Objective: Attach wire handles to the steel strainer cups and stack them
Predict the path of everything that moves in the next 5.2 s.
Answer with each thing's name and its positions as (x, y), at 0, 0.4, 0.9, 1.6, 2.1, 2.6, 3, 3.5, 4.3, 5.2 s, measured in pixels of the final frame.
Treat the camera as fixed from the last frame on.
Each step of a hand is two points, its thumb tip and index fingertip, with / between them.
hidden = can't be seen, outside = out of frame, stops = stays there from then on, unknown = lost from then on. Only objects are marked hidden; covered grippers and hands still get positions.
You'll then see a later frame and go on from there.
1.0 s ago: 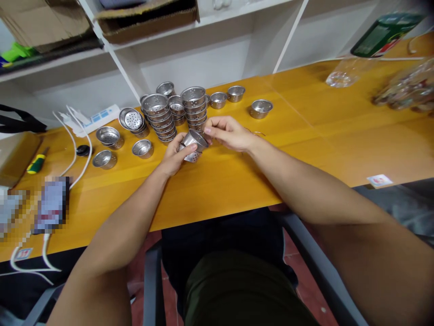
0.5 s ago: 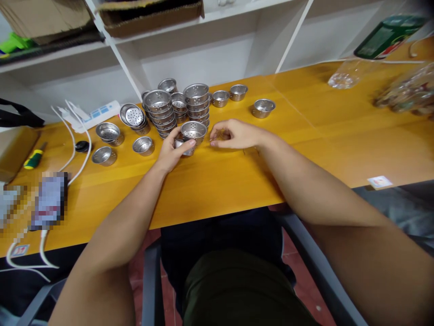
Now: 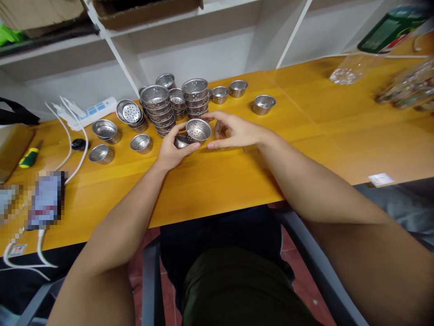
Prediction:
steel strainer cup: (198, 130) (225, 105) (218, 116) (217, 116) (217, 116) (217, 116) (217, 116) (217, 116) (217, 116) hidden
steel strainer cup: (182, 142) (187, 140) (186, 137) (191, 138) (182, 134) (198, 135) (219, 107) (217, 113) stops
steel strainer cup: (263, 104) (263, 104) (263, 104) (263, 104) (263, 104) (263, 104) (263, 104) (263, 104) (260, 105) (190, 141)
left hand: (201, 147)/(191, 125) (203, 151)/(186, 127) (201, 149)/(187, 126) (205, 150)/(192, 126) (198, 143)/(180, 123) (201, 148)/(192, 125) (201, 145)/(195, 132) (200, 147)/(196, 133) (200, 149)/(196, 137) (198, 143)/(198, 129)
right hand: (204, 150)/(197, 126) (215, 114)/(224, 99) (213, 112)/(220, 102) (188, 145)/(203, 140) (204, 142)/(213, 138) (202, 147)/(196, 125) (217, 116)/(217, 105) (214, 120)/(217, 120) (246, 100)/(258, 104) (198, 154)/(203, 149)

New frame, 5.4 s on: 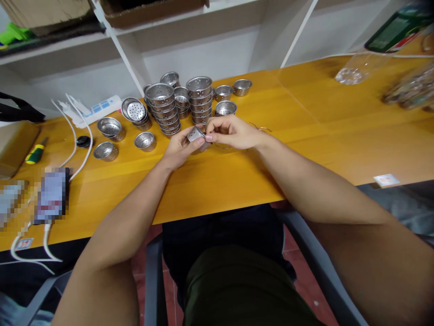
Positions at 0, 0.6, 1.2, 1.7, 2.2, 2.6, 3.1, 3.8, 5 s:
steel strainer cup: (197, 139) (199, 140) (204, 134) (229, 100) (226, 105) stops
steel strainer cup: (144, 141) (144, 141) (144, 141) (144, 141) (144, 141) (144, 141) (149, 138) (186, 145) (188, 134)
left hand: (204, 141)/(204, 129) (202, 140)/(201, 128) (203, 147)/(194, 123) (203, 144)/(196, 127) (172, 128)/(166, 136) (144, 133)/(125, 131) (168, 157)/(146, 122) (195, 160)/(191, 138) (197, 149)/(182, 126)
right hand: (206, 142)/(211, 141) (217, 112)/(223, 124) (205, 149)/(197, 127) (217, 113)/(219, 108) (220, 121)/(222, 117) (220, 120)/(221, 117) (218, 105)/(217, 94) (190, 158)/(196, 157) (194, 152)/(191, 126)

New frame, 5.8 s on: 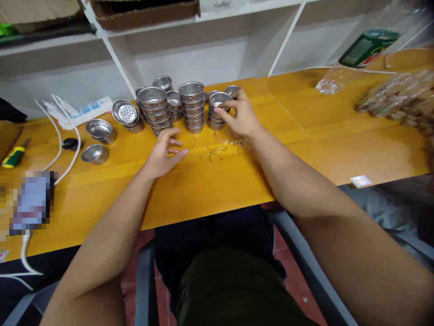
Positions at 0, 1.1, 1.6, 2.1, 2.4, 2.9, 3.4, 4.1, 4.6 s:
steel strainer cup: (125, 112) (125, 112) (127, 119) (112, 113) (115, 93) (173, 128) (165, 121) (169, 140) (177, 142)
steel strainer cup: hidden hidden hidden (119, 113) (124, 94) (184, 130) (191, 128) (197, 122) (199, 139)
left hand: (185, 153)/(179, 133) (132, 120)/(115, 112) (139, 133)/(123, 117) (129, 119)/(108, 113) (137, 120)/(105, 96) (190, 147)/(179, 125) (177, 139)/(163, 127) (188, 158)/(167, 122) (177, 150)/(183, 129)
right hand: (212, 112)/(214, 108) (207, 119)/(206, 98) (208, 118)/(212, 93) (210, 116)/(214, 92) (192, 131)/(190, 94) (185, 151)/(176, 114) (186, 152)/(182, 118) (191, 143)/(203, 133) (191, 157)/(187, 143)

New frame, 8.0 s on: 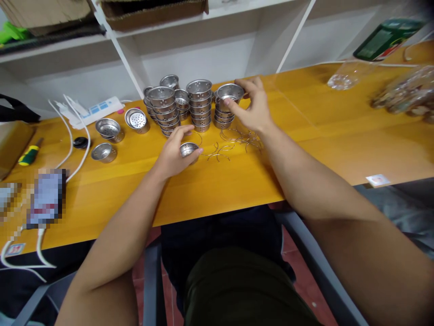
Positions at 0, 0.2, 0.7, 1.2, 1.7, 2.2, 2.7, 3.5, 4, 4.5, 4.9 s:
steel strainer cup: (189, 150) (189, 150) (190, 153) (190, 150) (190, 141) (187, 143) (191, 143) (182, 137) (198, 139) (248, 66) (232, 83)
left hand: (201, 151)/(194, 128) (202, 161)/(190, 127) (198, 167)/(189, 134) (196, 162)/(189, 135) (198, 153)/(186, 128) (200, 159)/(191, 130) (202, 160)/(193, 133) (197, 149)/(177, 126) (204, 156)/(193, 129) (201, 154)/(195, 128) (199, 151)/(199, 136)
right hand: (225, 104)/(228, 81) (222, 101)/(228, 79) (222, 104)/(226, 80) (221, 104)/(220, 106) (218, 114)/(217, 98) (196, 152)/(183, 151) (193, 154)/(193, 147) (197, 146)/(209, 140) (197, 155)/(188, 125) (236, 91)/(240, 54) (222, 104)/(219, 92)

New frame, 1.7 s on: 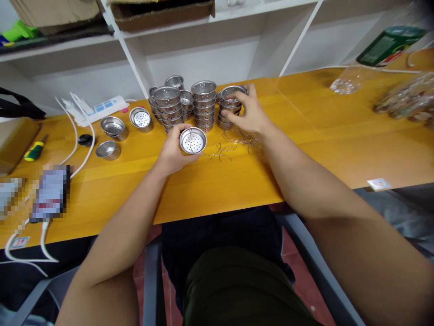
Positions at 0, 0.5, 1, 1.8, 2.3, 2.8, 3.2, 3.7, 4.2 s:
steel strainer cup: (193, 141) (191, 142) (194, 143) (186, 137) (201, 138) (252, 69) (235, 85) stops
left hand: (200, 153)/(188, 128) (201, 159)/(193, 130) (204, 160)/(196, 133) (199, 149)/(180, 126) (206, 156)/(195, 129) (203, 153)/(198, 128) (201, 151)/(201, 136) stops
right hand: (220, 115)/(220, 99) (198, 151)/(185, 150) (196, 153)/(195, 147) (199, 146)/(211, 140) (199, 154)/(191, 125) (239, 93)/(244, 57) (225, 105)/(222, 93) (225, 107)/(221, 81) (231, 121)/(218, 88)

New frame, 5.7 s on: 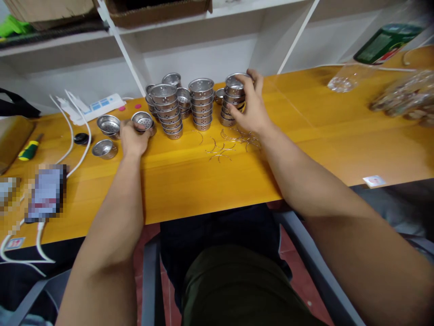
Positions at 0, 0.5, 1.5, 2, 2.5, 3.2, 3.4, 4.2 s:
steel strainer cup: (142, 121) (140, 123) (129, 106) (193, 126) (197, 128) (190, 128) (196, 129) (247, 112)
steel strainer cup: hidden hidden (132, 122) (180, 137) (185, 139) (178, 139) (182, 140) (182, 136)
left hand: (151, 131)/(141, 129) (151, 132)/(133, 121) (157, 118)/(116, 97) (201, 149)/(191, 116) (203, 146)/(195, 117) (198, 144)/(180, 121) (204, 151)/(183, 124) (199, 148)/(178, 122)
right hand: (216, 128)/(220, 79) (220, 107)/(237, 65) (228, 100)/(239, 53) (197, 144)/(201, 140) (194, 139)/(213, 134) (198, 150)/(195, 132) (195, 150)/(193, 123) (242, 122)/(246, 112)

